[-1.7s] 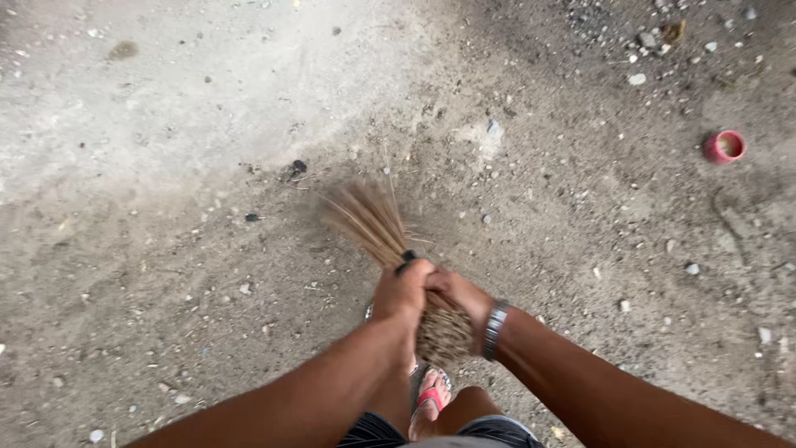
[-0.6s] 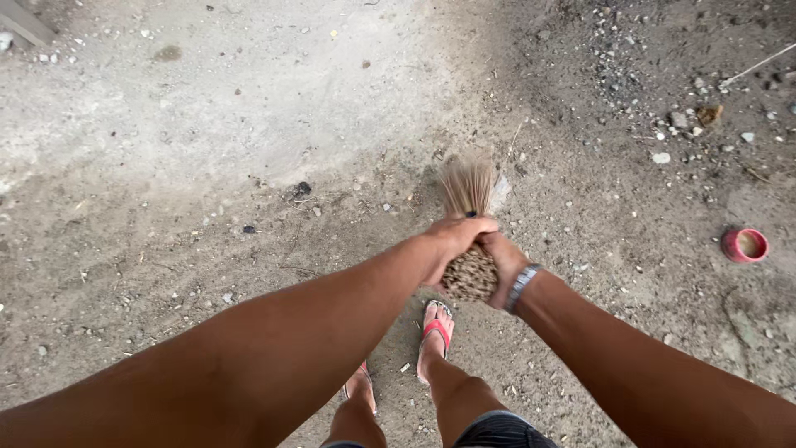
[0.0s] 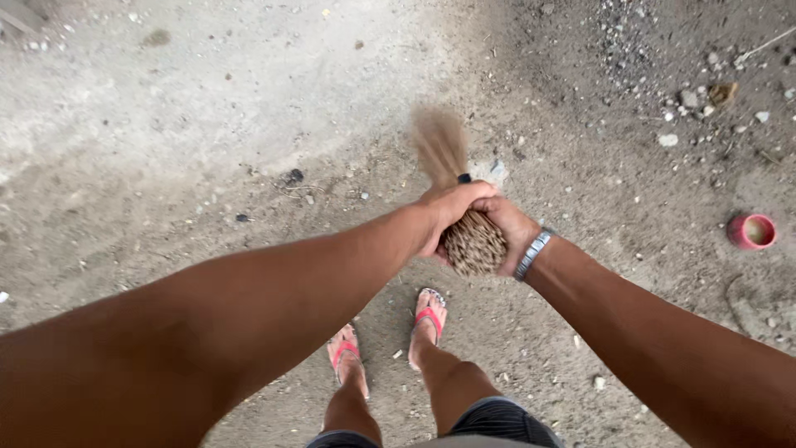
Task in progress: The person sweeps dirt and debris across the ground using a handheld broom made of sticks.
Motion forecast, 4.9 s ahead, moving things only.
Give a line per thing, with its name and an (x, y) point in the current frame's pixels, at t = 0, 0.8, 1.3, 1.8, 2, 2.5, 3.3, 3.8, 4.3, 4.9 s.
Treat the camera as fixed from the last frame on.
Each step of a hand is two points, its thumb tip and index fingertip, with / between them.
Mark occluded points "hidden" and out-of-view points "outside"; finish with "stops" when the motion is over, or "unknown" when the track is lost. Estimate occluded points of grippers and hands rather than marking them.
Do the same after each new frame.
stick broom: (458, 189) (471, 187) (435, 215) (405, 205) (407, 178) (383, 102) (300, 47) outside outside outside
left hand: (497, 186)/(491, 214) (498, 187)/(488, 207) (488, 214)/(468, 225) (424, 193)/(429, 214) (440, 167)/(441, 184) (386, 84)/(391, 107) (305, 20)/(314, 32) outside outside outside
right hand: (469, 199)/(448, 219) (465, 194)/(449, 213) (455, 221)/(439, 249) (403, 212)/(395, 232) (426, 190)/(415, 213) (377, 108)/(373, 128) (312, 61)/(314, 82) outside outside outside

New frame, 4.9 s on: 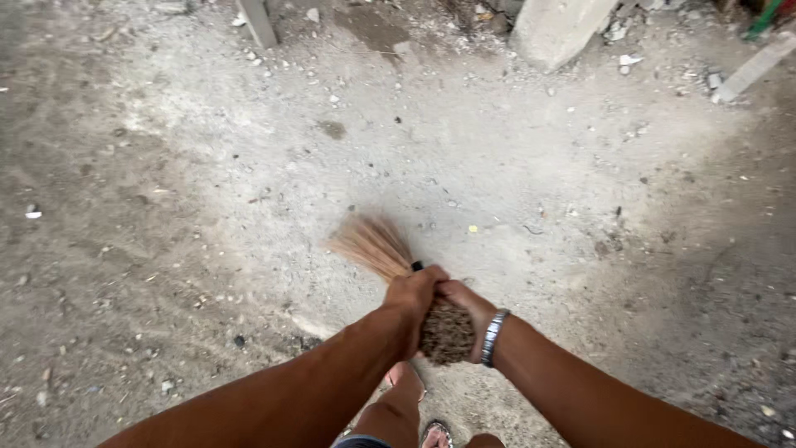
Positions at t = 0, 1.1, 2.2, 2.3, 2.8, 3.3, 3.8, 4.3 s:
stick broom: (412, 276) (438, 178) (255, 109) (245, 97) (192, 123) (180, 53) (72, 85) (73, 96)
left hand: (443, 271)/(443, 293) (448, 160)/(454, 182) (265, 82)/(281, 97) (255, 68)/(267, 86) (189, 100)/(210, 113) (170, 25)/(195, 38) (72, 48)/(82, 69) (35, 64)/(65, 66)
right hand: (430, 282)/(416, 309) (430, 179)/(419, 198) (271, 114)/(269, 132) (270, 98)/(269, 118) (198, 129)/(198, 146) (174, 64)/(171, 78) (108, 87)/(120, 91) (66, 93)/(81, 96)

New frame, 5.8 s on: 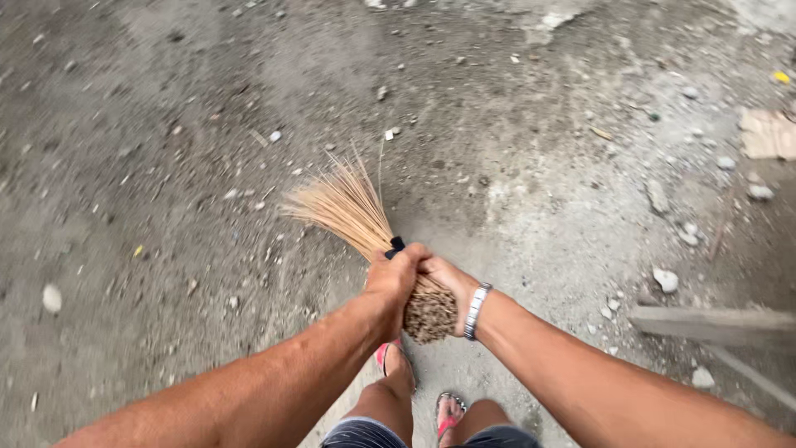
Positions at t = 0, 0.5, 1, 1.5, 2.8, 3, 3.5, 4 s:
stick broom: (388, 249) (505, 297) (540, 284) (498, 239) (559, 186) (590, 191) (598, 176) (654, 195)
left hand: (424, 249)/(408, 253) (526, 291)/(520, 299) (556, 302)/(547, 284) (524, 255)/(511, 245) (575, 193)/(574, 196) (609, 212)/(603, 206) (627, 185)/(624, 189) (674, 194)/(664, 201)
right hand: (406, 262)/(396, 282) (499, 284)/(485, 296) (535, 295)/(516, 296) (510, 252)/(495, 258) (557, 192)/(543, 197) (595, 209)/(577, 213) (605, 183)/(586, 190) (654, 187)/(635, 192)

